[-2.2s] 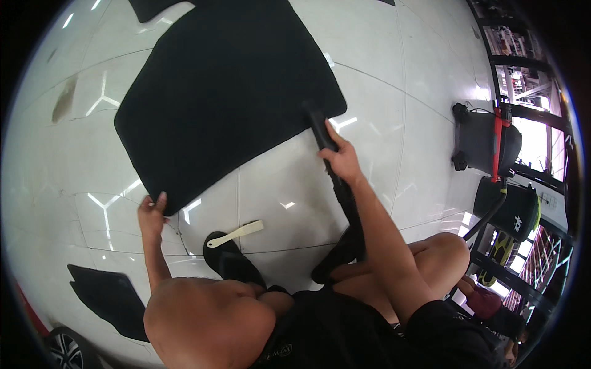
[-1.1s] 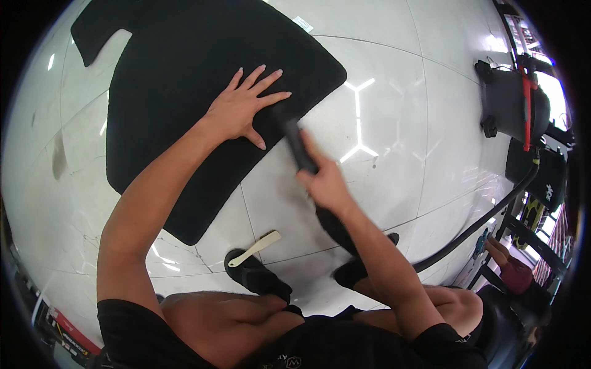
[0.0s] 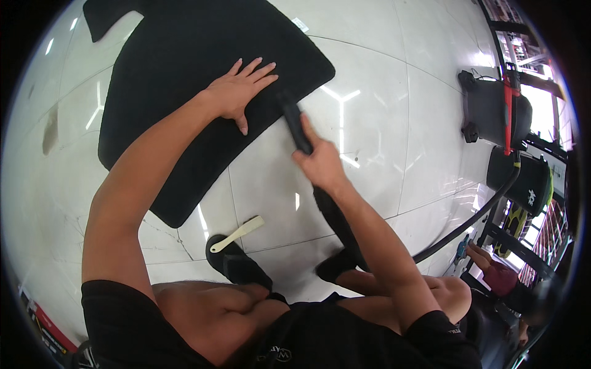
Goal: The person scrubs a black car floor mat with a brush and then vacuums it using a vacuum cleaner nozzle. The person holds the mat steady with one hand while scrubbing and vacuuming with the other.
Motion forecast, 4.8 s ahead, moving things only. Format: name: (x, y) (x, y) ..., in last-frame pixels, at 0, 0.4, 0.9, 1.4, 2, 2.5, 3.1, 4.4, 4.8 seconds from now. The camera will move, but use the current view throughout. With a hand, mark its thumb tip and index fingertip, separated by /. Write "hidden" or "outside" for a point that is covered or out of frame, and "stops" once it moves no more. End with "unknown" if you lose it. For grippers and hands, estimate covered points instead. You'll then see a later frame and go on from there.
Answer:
large black car floor mat: (201, 81) (205, 74) (197, 77) (194, 74) (193, 89) (201, 92) (205, 93) (204, 95) (198, 102)
black vacuum nozzle with hose: (300, 136) (317, 140) (306, 131) (319, 115) (300, 130) (270, 170) (303, 141) (287, 126) (261, 174)
left hand: (235, 130)/(270, 76) (232, 132)/(270, 78) (225, 136)/(265, 82) (217, 141)/(258, 87) (197, 167)/(208, 102) (218, 163)/(221, 98) (221, 162)/(215, 101) (224, 159)/(211, 96) (224, 160)/(211, 97)
right hand: (300, 153)/(304, 113) (317, 155)/(321, 117) (305, 150)/(305, 114) (318, 128)/(323, 96) (292, 152)/(300, 114) (274, 173)/(273, 135) (299, 163)/(303, 125) (283, 144)/(283, 106) (277, 173)/(263, 134)

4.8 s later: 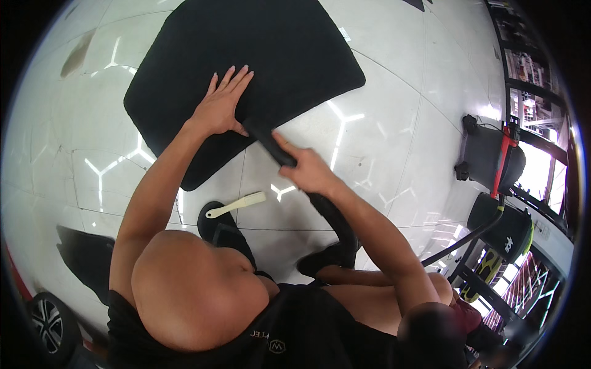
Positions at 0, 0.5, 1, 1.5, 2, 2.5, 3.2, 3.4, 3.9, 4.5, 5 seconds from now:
large black car floor mat: (242, 69) (245, 65) (244, 85) (247, 84) (250, 83) (253, 82) (242, 84) (235, 86) (237, 82) (240, 81) (243, 78)
black vacuum nozzle with hose: (280, 153) (345, 111) (352, 109) (286, 135) (336, 121) (312, 125) (322, 126) (311, 134) (296, 103) (305, 93) (315, 119)
left hand: (246, 131)/(255, 70) (241, 131)/(253, 71) (261, 135)/(250, 88) unknown
right hand: (295, 156)/(292, 118) (335, 127)/(342, 102) (348, 120)/(356, 94) (286, 141)/(299, 106) (310, 138)/(322, 108) (303, 133)/(318, 106) (314, 142)/(323, 109) (314, 149)/(316, 117) (275, 126)/(288, 92) (292, 108)/(308, 77) (302, 135)/(301, 99)

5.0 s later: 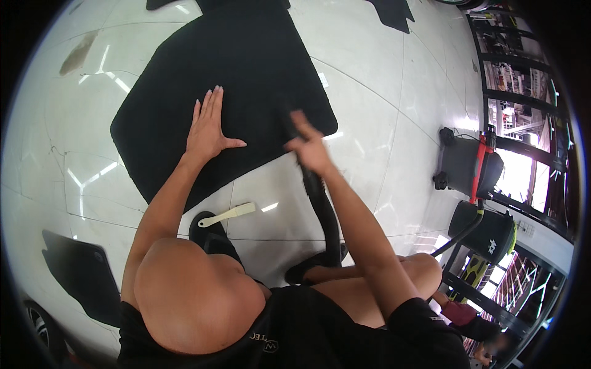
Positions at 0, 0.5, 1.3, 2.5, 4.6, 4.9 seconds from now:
large black car floor mat: (228, 98) (226, 101) (221, 104) (226, 102) (224, 75) (221, 71)
black vacuum nozzle with hose: (294, 137) (258, 169) (299, 128) (297, 142) (311, 111) (295, 120)
left hand: (240, 145)/(217, 89) (238, 144)/(217, 89) (236, 145)/(217, 90) (229, 142)/(213, 90) (231, 148)/(213, 98) (229, 147)/(211, 97)
right hand: (282, 151)/(281, 118) (273, 168)/(271, 133) (281, 142)/(296, 115) (294, 161)/(298, 129) (309, 113)/(309, 94) (295, 121)/(295, 97)

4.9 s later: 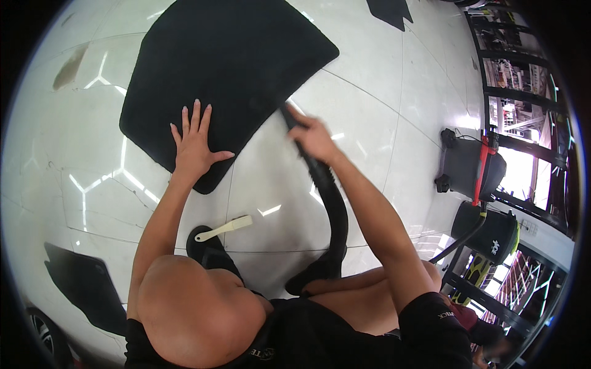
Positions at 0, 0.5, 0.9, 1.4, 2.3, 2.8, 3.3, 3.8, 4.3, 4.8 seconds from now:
black vacuum nozzle with hose: (296, 129) (319, 116) (318, 105) (273, 140) (276, 148) (288, 133) (241, 172) (281, 142) (285, 133) (256, 140)
right hand: (296, 130)/(297, 105) (321, 123)/(317, 102) (307, 115)/(310, 90) (287, 141)/(275, 111) (279, 154)/(271, 122) (281, 156)/(278, 124) (263, 174)/(254, 142) (279, 164)/(274, 129) (279, 154)/(277, 122) (258, 146)/(257, 111)

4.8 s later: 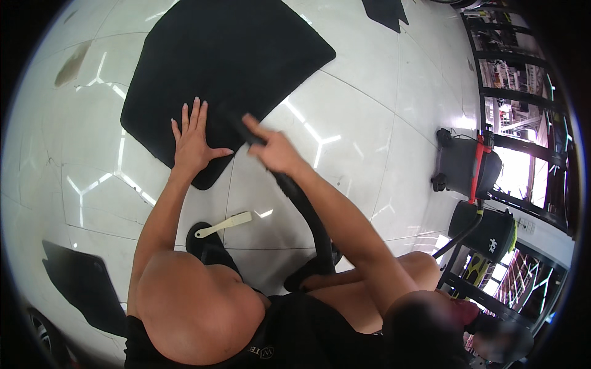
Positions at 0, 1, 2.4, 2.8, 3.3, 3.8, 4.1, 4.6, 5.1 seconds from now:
black vacuum nozzle with hose: (252, 137) (269, 158) (273, 135) (234, 173) (258, 165) (257, 164) (260, 137) (226, 167) (240, 156)
right hand: (254, 144)/(253, 109) (274, 167)/(271, 134) (270, 152)/(273, 116) (249, 179)/(238, 144) (263, 178)/(252, 144) (261, 178)/(254, 143) (261, 154)/(261, 116) (239, 172)/(232, 136) (241, 169)/(233, 134)

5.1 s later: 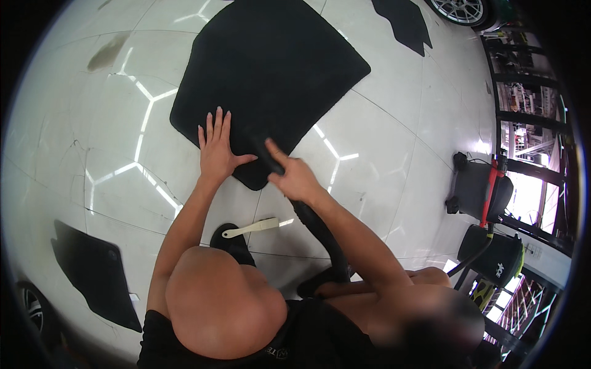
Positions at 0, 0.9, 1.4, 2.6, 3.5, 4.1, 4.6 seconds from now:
black vacuum nozzle with hose: (273, 164) (267, 167) (300, 144) (286, 186) (265, 195) (269, 194) (285, 187)
left hand: (248, 159)/(220, 113) (251, 156)/(219, 112) (249, 156)/(219, 113) (239, 179)/(232, 122) (238, 178)/(232, 121) (235, 181)/(236, 122) (228, 179)/(234, 122)
right hand: (273, 177)/(267, 143) (272, 172)/(269, 137) (298, 153)/(301, 122) (288, 201)/(274, 166) (272, 207)/(261, 171) (278, 208)/(264, 176) (288, 196)/(277, 161)

